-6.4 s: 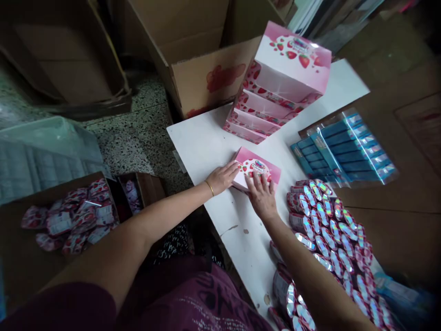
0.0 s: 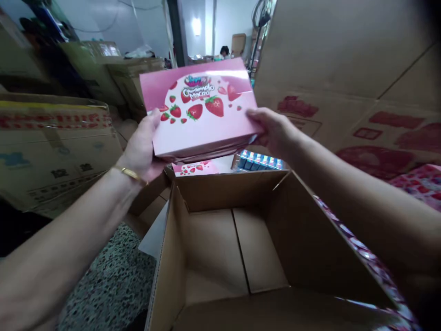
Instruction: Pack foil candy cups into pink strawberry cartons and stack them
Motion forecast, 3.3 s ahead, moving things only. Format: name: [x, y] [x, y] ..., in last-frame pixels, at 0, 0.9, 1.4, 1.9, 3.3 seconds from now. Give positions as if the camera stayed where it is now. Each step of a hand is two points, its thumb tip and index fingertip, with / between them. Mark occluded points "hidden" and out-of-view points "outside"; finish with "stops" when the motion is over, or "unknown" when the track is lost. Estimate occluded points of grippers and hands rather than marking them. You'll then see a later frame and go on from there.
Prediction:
pink strawberry carton: [200, 109] [254, 212] [275, 207] stops
stack of pink strawberry cartons: [422, 182] [422, 182] [422, 182] [422, 182] [257, 223]
left hand: [162, 115]/[181, 116] [244, 208]/[248, 212] [266, 196]/[254, 187] outside [271, 228]/[265, 224]
right hand: [250, 110]/[236, 124] [313, 204]/[306, 185] [361, 213]/[337, 204] outside [369, 236]/[334, 236]

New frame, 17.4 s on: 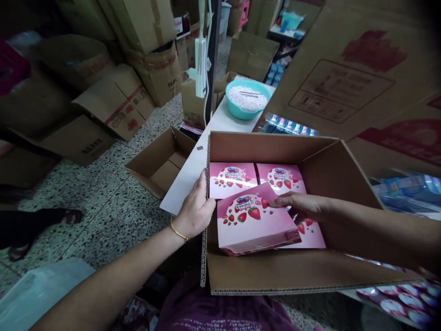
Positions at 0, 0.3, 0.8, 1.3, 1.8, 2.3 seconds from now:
open brown cardboard box: [283, 211] [284, 213] [280, 210] [283, 213] [291, 216] [287, 212]
stack of pink strawberry cartons: [232, 178] [232, 178] [232, 178] [232, 178] [232, 178] [241, 185]
pink strawberry carton: [254, 219] [252, 219] [242, 224] [242, 227] [243, 227] hidden
left hand: [212, 197]/[208, 166] [214, 197]/[210, 167] [214, 196]/[210, 167] [214, 196]/[210, 168] [216, 195]/[213, 166] [262, 177]/[254, 168]
right hand: [269, 203]/[271, 211] [267, 200]/[270, 208] [260, 206]/[260, 215] [258, 207]/[257, 220] [267, 209]/[261, 214] unknown

